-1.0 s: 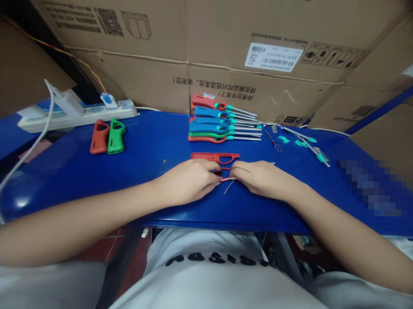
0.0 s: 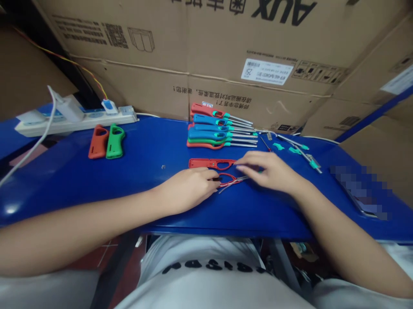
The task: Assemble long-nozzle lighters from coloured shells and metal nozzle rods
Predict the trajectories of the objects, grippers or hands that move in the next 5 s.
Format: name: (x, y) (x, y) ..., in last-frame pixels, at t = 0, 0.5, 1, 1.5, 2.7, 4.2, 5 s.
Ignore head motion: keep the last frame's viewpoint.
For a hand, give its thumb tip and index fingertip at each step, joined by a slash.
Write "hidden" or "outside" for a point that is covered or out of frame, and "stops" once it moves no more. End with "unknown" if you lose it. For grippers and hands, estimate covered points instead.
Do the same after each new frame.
red lighter shell base half: (226, 180) (229, 183) (227, 183) (222, 184) (212, 184) (227, 178) (217, 178)
teal plastic trigger: (278, 147) (278, 146) (260, 163) (244, 170) (221, 183) (224, 177) (224, 177)
left hand: (218, 188)/(220, 190) (212, 192)/(226, 183) (215, 188)/(225, 181) (211, 190)/(219, 181) (213, 192)/(216, 182) (211, 184)/(214, 181) (222, 177)/(228, 165)
right hand: (241, 169)/(235, 167) (277, 147)/(277, 147) (254, 155)/(260, 155) (249, 174)/(250, 174) (231, 184)/(231, 191) unknown

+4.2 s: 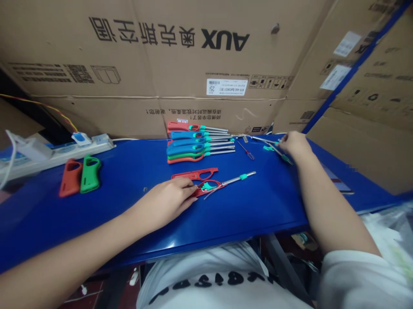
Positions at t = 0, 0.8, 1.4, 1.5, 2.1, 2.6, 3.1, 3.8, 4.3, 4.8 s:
red lighter shell base half: (205, 189) (191, 192) (191, 192) (191, 192) (191, 192) (191, 192) (191, 192) (191, 192) (191, 192) (202, 190)
small piezo igniter: hidden (203, 180) (196, 175) (195, 175) (200, 181) (200, 181) (201, 182) (202, 180) (202, 182) (199, 187)
left hand: (195, 197)/(198, 193) (203, 188)/(207, 175) (197, 173)/(193, 180) (198, 174)/(193, 181) (199, 178)/(197, 187) (199, 178)/(197, 188) (202, 180)/(200, 189) (203, 179)/(199, 191) (204, 180)/(196, 197) (198, 187)/(193, 191)

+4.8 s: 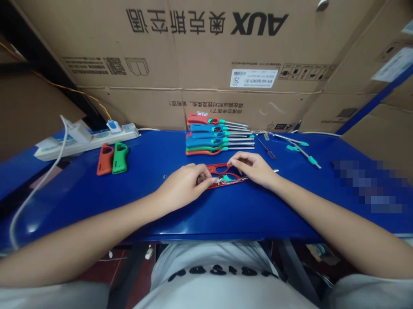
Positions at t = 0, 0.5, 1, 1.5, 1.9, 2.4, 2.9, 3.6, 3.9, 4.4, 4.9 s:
red lighter shell base half: (221, 183) (221, 183) (217, 185) (215, 185) (218, 183) (220, 185) (219, 185) (219, 185) (221, 178) (214, 172) (219, 169)
red lighter shell cover half: (217, 168) (217, 168) (217, 168) (217, 168) (210, 169) (221, 169) (219, 181) (219, 182) (221, 175) (214, 169) (219, 166)
metal nozzle rod with teal collar: (275, 171) (270, 171) (265, 172) (258, 173) (253, 174) hidden hidden hidden hidden hidden hidden
teal plastic trigger: (226, 179) (228, 179) (226, 179) (225, 179) (227, 179) (228, 179) (228, 177) (228, 178) (227, 174) (225, 168) (224, 169)
left hand: (215, 180)/(209, 183) (216, 187)/(216, 187) (217, 188)/(219, 187) (218, 189)/(220, 177) (199, 175)/(202, 168) (214, 171)/(216, 172) (214, 193)/(219, 181) (215, 191)/(218, 183) (213, 182)/(215, 176) (212, 162)/(206, 175) (211, 173)/(213, 168)
right hand: (229, 161)/(229, 166) (226, 171)/(224, 166) (222, 178)/(222, 166) (233, 174)/(229, 171) (245, 178)/(237, 174) (236, 173)/(229, 158) (233, 187)/(227, 174) (232, 185)/(227, 175) (234, 181)/(231, 176) (236, 175)/(228, 165) (241, 167)/(238, 156)

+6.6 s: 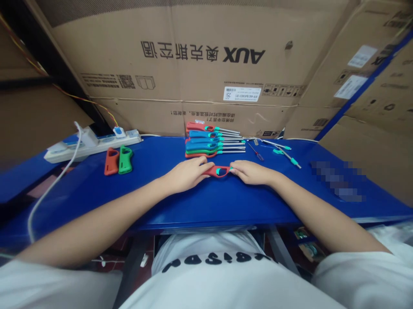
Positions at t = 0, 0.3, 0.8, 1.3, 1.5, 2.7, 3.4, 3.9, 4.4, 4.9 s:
red lighter shell base half: (215, 173) (216, 173) (223, 184) (219, 188) (220, 183) (220, 182) (220, 182) (220, 182) (220, 183) (217, 183)
red lighter shell cover half: (215, 171) (216, 171) (223, 182) (219, 186) (220, 180) (220, 180) (220, 180) (220, 180) (220, 180) (217, 182)
metal nozzle rod with teal collar: hidden (246, 164) (250, 171) (252, 171) (254, 170) (264, 169) (264, 169) (264, 169) (262, 169) (260, 169)
teal plastic trigger: (218, 171) (223, 172) (229, 181) hidden hidden (230, 178) (230, 178) (230, 178) hidden hidden
small red-handled screwdriver: (257, 154) (256, 147) (237, 137) (181, 165) (196, 154) (221, 140) (224, 141) (219, 144) (214, 157) (209, 163)
tiny metal screw: (167, 176) (167, 176) (167, 176) (167, 177) (180, 166) (205, 153) (205, 158) (208, 166) hidden hidden
left hand: (209, 175)/(214, 167) (208, 180)/(213, 171) (212, 192)/(221, 180) (212, 194)/(224, 183) (213, 191)/(222, 182) (207, 157)/(204, 154) (208, 161)/(205, 160) (211, 169)/(208, 170) (215, 182)/(213, 169) (212, 189)/(206, 182)
right hand: (229, 172)/(234, 177) (248, 151)/(253, 152) (231, 138)/(233, 138) (182, 159)/(183, 161) (196, 148)/(198, 153) (228, 122)/(226, 136) (227, 125)/(225, 137) (213, 138)/(215, 140) (212, 148)/(205, 135) (207, 158)/(196, 147)

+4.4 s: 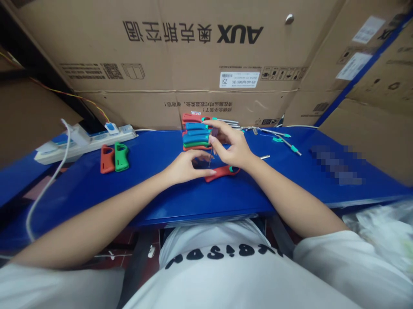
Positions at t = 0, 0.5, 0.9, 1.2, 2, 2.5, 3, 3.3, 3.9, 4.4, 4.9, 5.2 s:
red lighter shell base half: (220, 174) (217, 175) (218, 175) (219, 174) (219, 174) (217, 174) (217, 175) (217, 174) (218, 174) (217, 173) (220, 166) (216, 138)
red lighter shell cover half: (220, 172) (217, 174) (218, 173) (219, 171) (219, 171) (217, 171) (217, 172) (217, 172) (218, 172) (217, 171) (220, 163) (216, 135)
metal nozzle rod with teal collar: (263, 158) (261, 158) (264, 157) (265, 157) (265, 158) (263, 158) (263, 158) (264, 157) (264, 157) (261, 151) (260, 160) (255, 141)
teal plastic trigger: hidden hidden hidden hidden hidden hidden hidden hidden hidden hidden (230, 167) (224, 143)
small red-handled screwdriver: (213, 148) (207, 155) (207, 152) (209, 153) (207, 156) (205, 153) (203, 157) (204, 155) (204, 155) (204, 156) (247, 86) (284, 112)
left hand: (215, 173)/(213, 161) (213, 181)/(206, 175) (212, 181)/(207, 172) (212, 181)/(207, 173) (213, 180)/(205, 174) (212, 180)/(202, 176) (211, 181)/(203, 176) (211, 181)/(203, 176) (211, 180)/(203, 176) (212, 181)/(203, 178) (209, 174)/(204, 170) (201, 145)/(200, 138)
right hand: (211, 138)/(202, 125) (205, 150)/(193, 138) (206, 151)/(190, 141) (203, 147)/(192, 142) (202, 147)/(189, 140) (199, 150)/(197, 148) (201, 152)/(191, 147) (199, 154)/(196, 152) (203, 148)/(188, 140) (205, 150)/(195, 153) (234, 115)/(232, 114) (266, 119)/(263, 120)

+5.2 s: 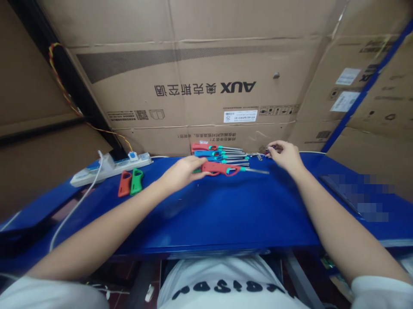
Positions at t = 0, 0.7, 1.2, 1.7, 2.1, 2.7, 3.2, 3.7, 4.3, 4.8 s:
red lighter shell base half: (218, 170) (203, 152) stops
red lighter shell cover half: (218, 167) (203, 150) (202, 153) stops
metal nozzle rod with teal collar: (255, 171) (231, 150) (232, 154) stops
small red-handled screwdriver: (274, 150) (265, 164) (253, 166) (253, 166) (253, 166) (253, 166) (253, 166) (253, 166) (253, 166) hidden
green lighter shell cover half: (136, 181) (136, 181) (147, 168) (157, 155) (220, 195) (220, 185) (221, 189) stops
green lighter shell base half: hidden hidden hidden hidden (222, 199) (225, 192) (232, 202) (231, 203) (223, 201) (220, 201)
metal nozzle rod with teal collar and wire: (292, 175) (292, 175) (292, 175) (292, 175) (292, 175) (292, 175) (292, 175) (287, 165) (272, 148) (237, 168)
left hand: (208, 172)/(207, 165) (197, 156)/(196, 151) unknown
right hand: (268, 147)/(266, 148) (262, 171)/(260, 166) (258, 166)/(260, 159) (254, 157)/(253, 149) (232, 202)/(228, 195) (233, 183)/(234, 186) (236, 193)/(246, 197) (285, 169)/(290, 166) (266, 151)/(270, 150) (239, 173)/(242, 172)

